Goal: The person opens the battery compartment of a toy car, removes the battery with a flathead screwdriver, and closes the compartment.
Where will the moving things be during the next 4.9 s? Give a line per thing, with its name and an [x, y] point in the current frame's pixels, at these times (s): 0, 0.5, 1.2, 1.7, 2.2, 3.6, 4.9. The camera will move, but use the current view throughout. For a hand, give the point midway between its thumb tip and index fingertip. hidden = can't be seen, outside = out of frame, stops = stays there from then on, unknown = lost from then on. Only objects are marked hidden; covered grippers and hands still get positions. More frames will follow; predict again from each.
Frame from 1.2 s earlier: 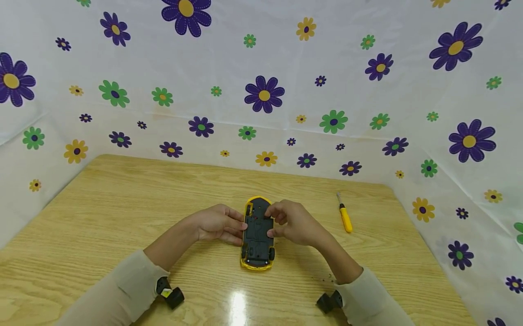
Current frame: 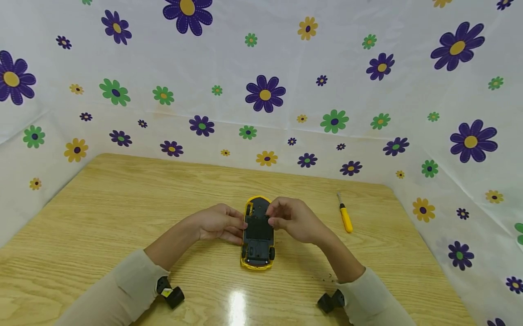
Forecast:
black battery cover: [259, 227] [265, 221] [290, 201] [299, 204] [298, 208] stops
right hand: [270, 218] [276, 212] [300, 192] [308, 195] [307, 200] [308, 204] [341, 202]

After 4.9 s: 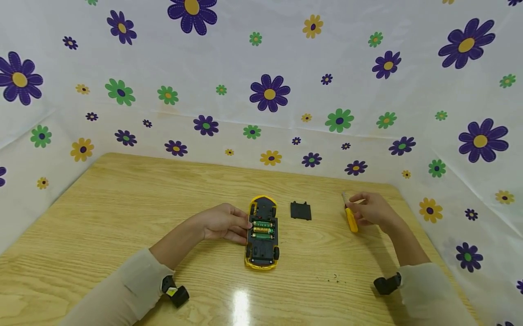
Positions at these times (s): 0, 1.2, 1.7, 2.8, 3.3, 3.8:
yellow-handled flathead screwdriver: [350, 215] [345, 209] [337, 203] [317, 208] [307, 213] [301, 219]
right hand: [346, 202] [340, 207] [331, 201] [310, 208] [301, 214] [296, 220]

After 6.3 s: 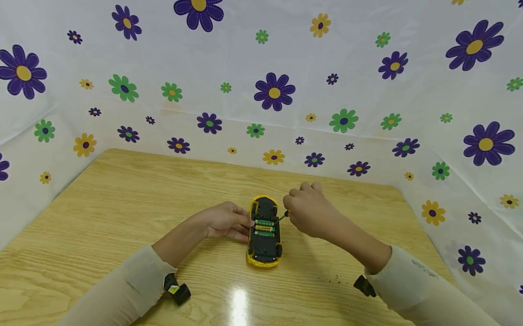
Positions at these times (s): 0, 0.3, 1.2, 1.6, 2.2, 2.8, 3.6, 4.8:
yellow-handled flathead screwdriver: [288, 213] [289, 213] [303, 216] [303, 216] [303, 217] [297, 216] [290, 217] [304, 219]
right hand: [292, 211] [292, 212] [298, 216] [298, 217] [299, 219] [295, 217] [293, 216] [301, 221]

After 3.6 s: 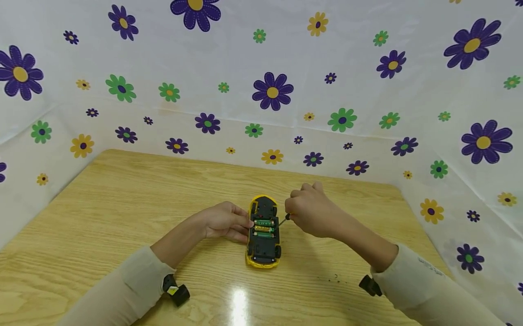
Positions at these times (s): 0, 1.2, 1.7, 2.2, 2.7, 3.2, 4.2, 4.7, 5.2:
yellow-handled flathead screwdriver: [288, 216] [303, 218] [304, 220] [303, 221] [302, 223] [298, 220] [287, 226] [295, 227] [300, 229]
right hand: [292, 215] [300, 221] [300, 222] [300, 223] [298, 226] [295, 224] [290, 224] [295, 228] [299, 231]

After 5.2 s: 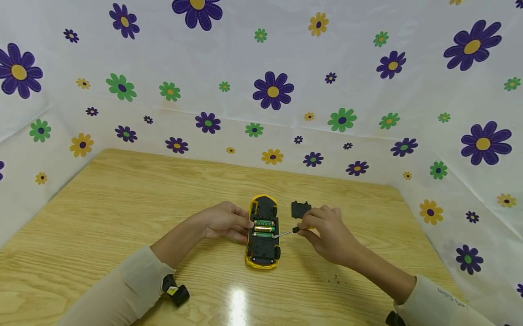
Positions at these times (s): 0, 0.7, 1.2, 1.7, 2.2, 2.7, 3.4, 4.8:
yellow-handled flathead screwdriver: [300, 229] [301, 231] [299, 230] [296, 230] [311, 236] [315, 233] [322, 219] [315, 224]
right hand: [299, 231] [301, 234] [300, 235] [298, 235] [303, 233] [309, 227] [321, 217] [315, 217]

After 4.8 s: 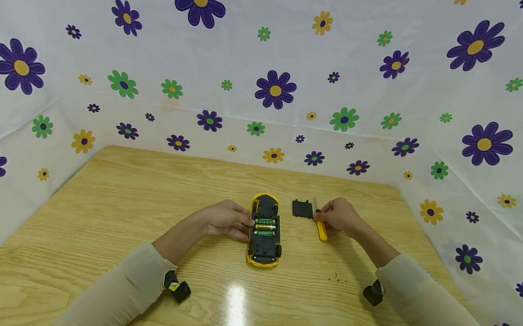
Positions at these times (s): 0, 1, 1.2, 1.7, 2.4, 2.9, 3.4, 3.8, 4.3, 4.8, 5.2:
green AA battery: [265, 221] [265, 221] [265, 221] [265, 221] [265, 221] [265, 221] [265, 221] [266, 221] [268, 219] [276, 216] [288, 215]
right hand: [316, 215] [314, 205] [308, 205] [292, 207] [274, 220] [273, 223] [275, 224] [275, 223] [278, 219] [285, 216] [296, 216]

